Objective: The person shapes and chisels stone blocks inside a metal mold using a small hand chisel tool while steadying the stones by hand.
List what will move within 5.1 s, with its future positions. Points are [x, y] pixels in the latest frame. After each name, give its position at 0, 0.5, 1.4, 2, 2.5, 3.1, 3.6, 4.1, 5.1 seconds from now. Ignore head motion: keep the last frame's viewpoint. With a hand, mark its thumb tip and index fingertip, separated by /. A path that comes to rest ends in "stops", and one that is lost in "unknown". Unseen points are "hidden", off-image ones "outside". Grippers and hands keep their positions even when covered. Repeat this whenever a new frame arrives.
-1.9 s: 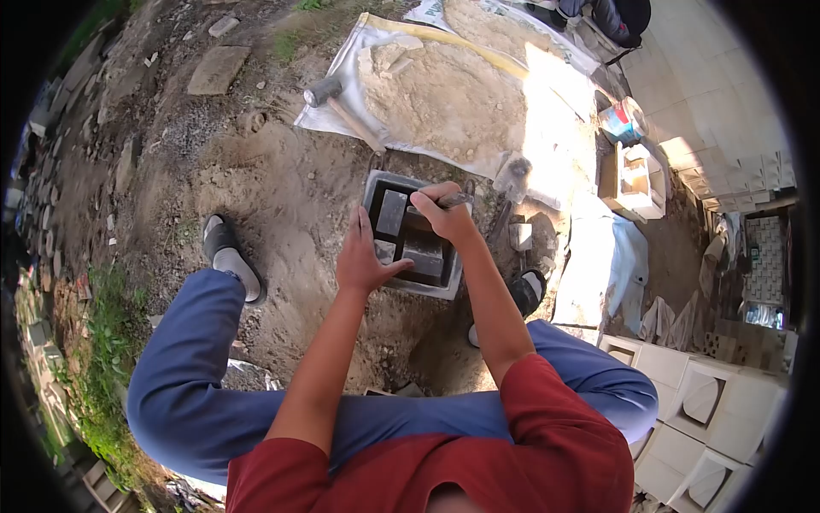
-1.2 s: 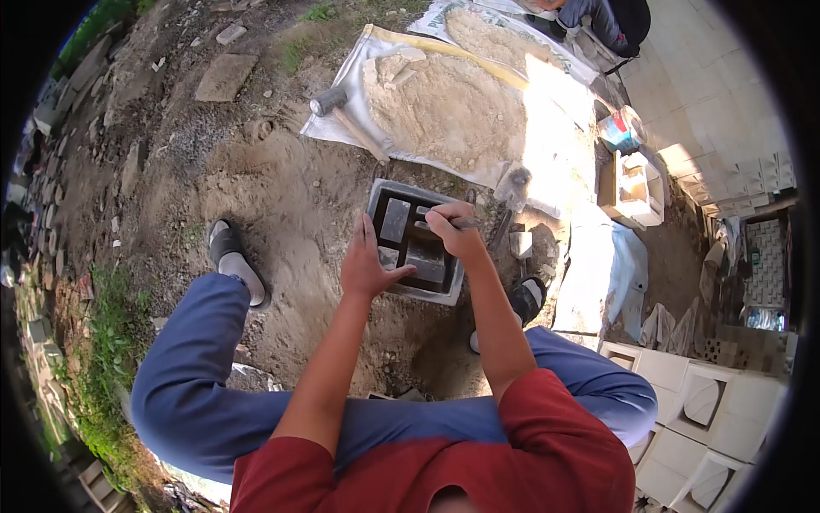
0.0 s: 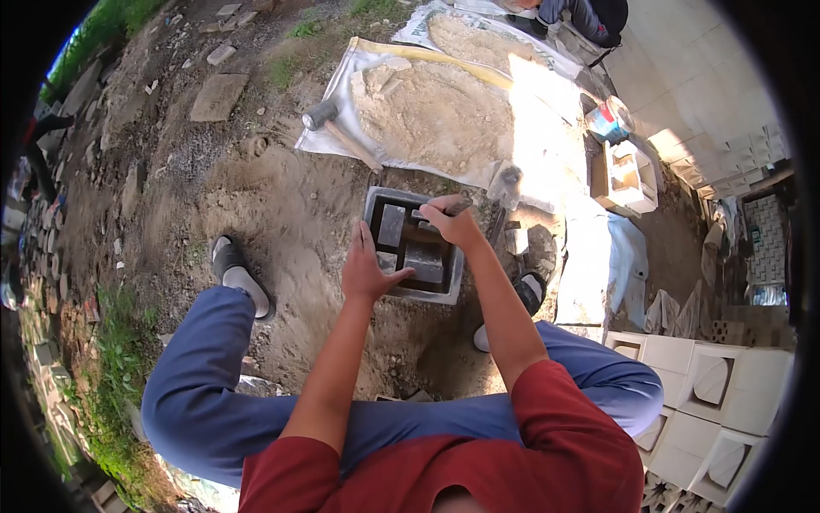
metal hand chisel with dark handle: [442, 214] [499, 205] [485, 210] [472, 220] [480, 212] [479, 218] [478, 209] [470, 221] [474, 237]
right hand: [423, 205]/[440, 220] [503, 172]/[496, 200] [487, 178]/[481, 207] [480, 190]/[478, 214] [515, 173]/[493, 204] [505, 176]/[489, 211] [509, 165]/[492, 199] [492, 173]/[481, 207] [516, 199]/[492, 231]

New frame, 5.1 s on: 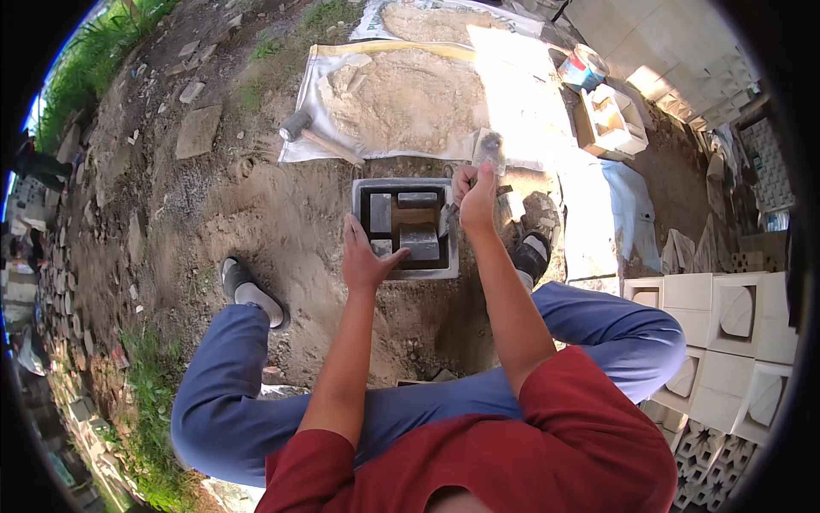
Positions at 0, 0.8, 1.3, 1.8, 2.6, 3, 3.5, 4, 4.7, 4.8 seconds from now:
metal hand chisel with dark handle: [454, 205] [456, 237] [457, 238] [453, 235] [455, 212] [449, 209] [426, 237] [424, 240] [389, 245] [385, 238]
right hand: [486, 159]/[470, 195] [478, 195]/[469, 229] [487, 196]/[471, 231] [476, 200]/[465, 231] [461, 168]/[458, 200] [467, 171]/[481, 209] [419, 243]/[444, 248] [412, 241]/[435, 250] [368, 240]/[386, 252] [360, 237]/[377, 250]

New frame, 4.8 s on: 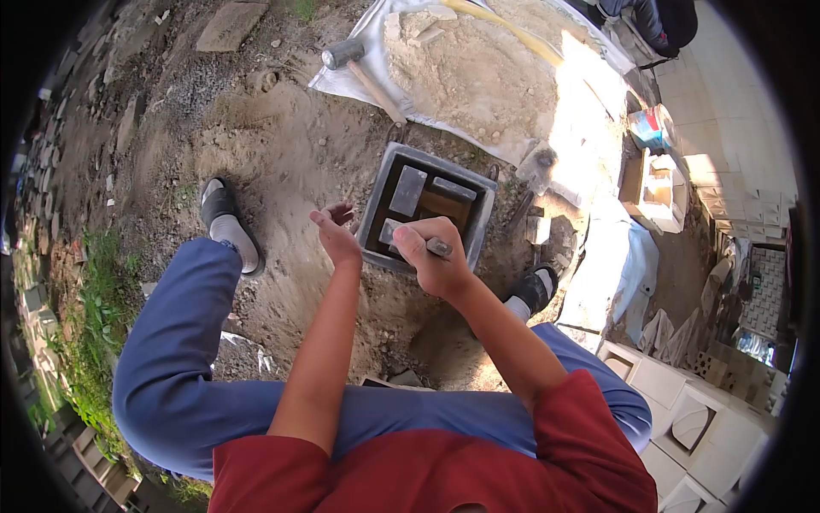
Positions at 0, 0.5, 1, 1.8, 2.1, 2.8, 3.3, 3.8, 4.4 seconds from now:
metal hand chisel with dark handle: [423, 246] [415, 247] [488, 226] [438, 238] [451, 233] [474, 167] [457, 172] [464, 173] [451, 178]
left hand: [310, 212]/[345, 206] [314, 208]/[349, 206] [393, 203]/[368, 199] [391, 204]/[364, 215] [385, 194]/[358, 214] [404, 193]/[371, 213] stops
right hand: [394, 235]/[407, 255] [411, 219]/[421, 261] [508, 161]/[489, 218] [443, 197]/[428, 227] [469, 189]/[454, 223] [496, 123]/[486, 159] [460, 135]/[457, 168] [482, 130]/[471, 174] [473, 137]/[460, 176]

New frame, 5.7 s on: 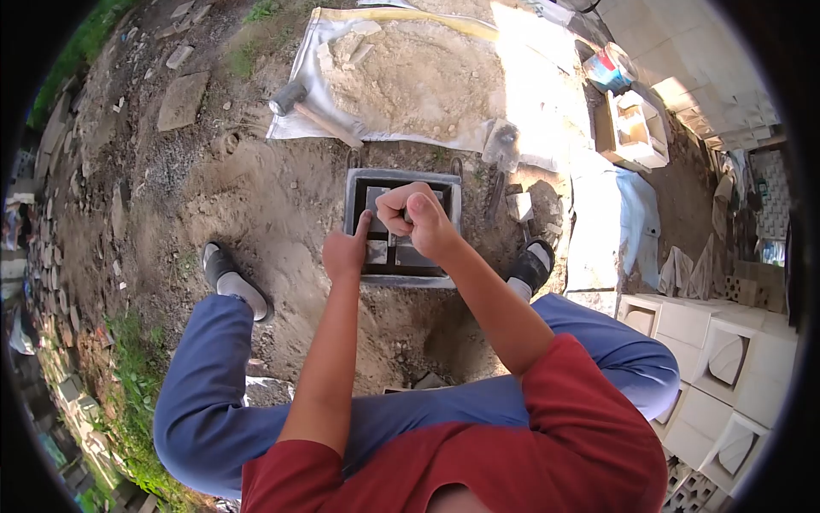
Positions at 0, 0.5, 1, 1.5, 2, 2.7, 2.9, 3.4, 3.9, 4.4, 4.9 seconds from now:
metal hand chisel with dark handle: [398, 227] [398, 240] [398, 246] [390, 255] [410, 231] [358, 209] [341, 209] [345, 220] [349, 223] [341, 225] [320, 219]
left hand: [369, 218]/[350, 238] [369, 216]/[347, 238] [371, 215]/[352, 237] [353, 211]/[349, 232] [333, 233]/[342, 250] [319, 238]/[337, 246] [320, 238]/[337, 245] [319, 238]/[338, 248] [322, 237]/[338, 247] [321, 239]/[340, 251] [308, 245]/[338, 247]
right hand: [405, 191]/[414, 226] [398, 206]/[411, 239] [401, 219]/[413, 247] [399, 225]/[406, 257] [491, 225]/[439, 232] [363, 207]/[365, 215] [351, 218]/[359, 222] [361, 232]/[367, 230] [366, 230]/[364, 228] [335, 225]/[350, 228] [338, 186]/[345, 189]

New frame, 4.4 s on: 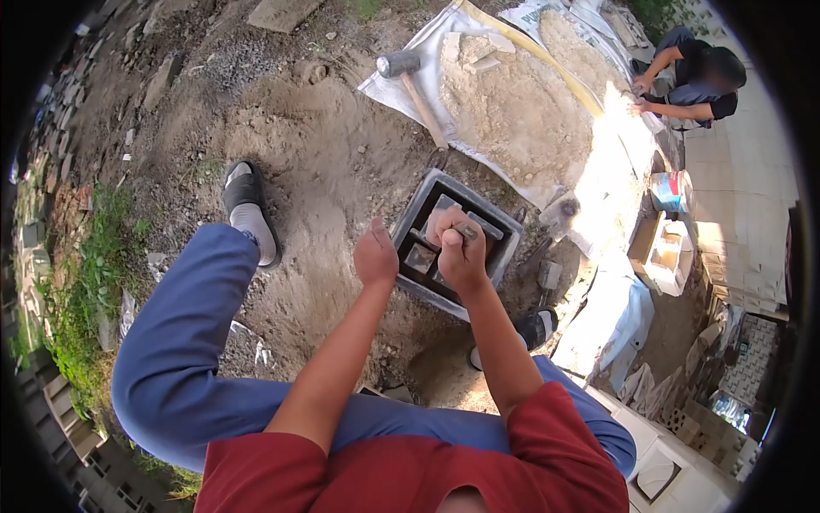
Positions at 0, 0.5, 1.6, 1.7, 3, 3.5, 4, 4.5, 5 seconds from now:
metal hand chisel with dark handle: [442, 235] [465, 235] [444, 239] [454, 236] [418, 257] [426, 250] [437, 238] [449, 202] [465, 190]
left hand: [377, 220]/[385, 240] [361, 221]/[386, 236] [352, 223]/[383, 231] [352, 222]/[383, 231] [352, 219]/[383, 228] [351, 221]/[382, 230] [354, 220]/[382, 230] [364, 218]/[386, 234] [371, 218]/[384, 235]
right hand: [445, 236]/[441, 239] [526, 228]/[498, 218] [460, 233]/[440, 247] [486, 211]/[458, 244] [434, 212]/[425, 250] [473, 206]/[451, 250] [469, 198]/[451, 235] [480, 164]/[460, 203] [509, 144]/[481, 185]

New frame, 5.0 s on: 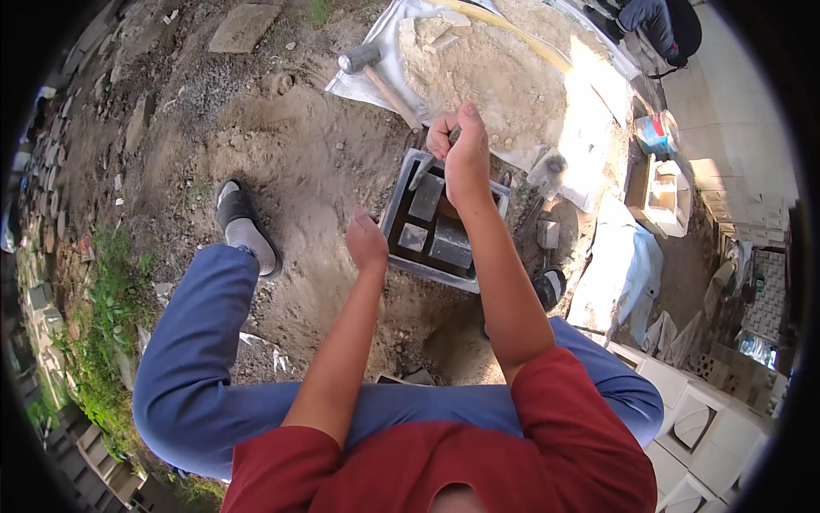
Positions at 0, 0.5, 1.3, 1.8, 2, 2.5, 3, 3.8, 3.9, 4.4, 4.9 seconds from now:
metal hand chisel with dark handle: [433, 156] [436, 167] [522, 125] [509, 115] [501, 109] [468, 136] [499, 153] [462, 138] [471, 136] [455, 144] [479, 155]
left hand: [358, 207]/[375, 222] [362, 206]/[376, 222] [403, 187]/[387, 198] [426, 194]/[388, 199] [430, 199]/[389, 200] [432, 199]/[396, 210] [433, 197]/[396, 209] [432, 194]/[398, 202] [432, 196]/[398, 204] stops
right hand: [465, 104]/[448, 149] [460, 115]/[447, 163] [653, 94]/[567, 103] [573, 107]/[517, 129] [497, 99]/[502, 124] [443, 121]/[436, 133] [476, 139]/[472, 151] [438, 128]/[446, 145] [447, 124]/[452, 142] [434, 132]/[436, 144] [459, 135]/[467, 162]

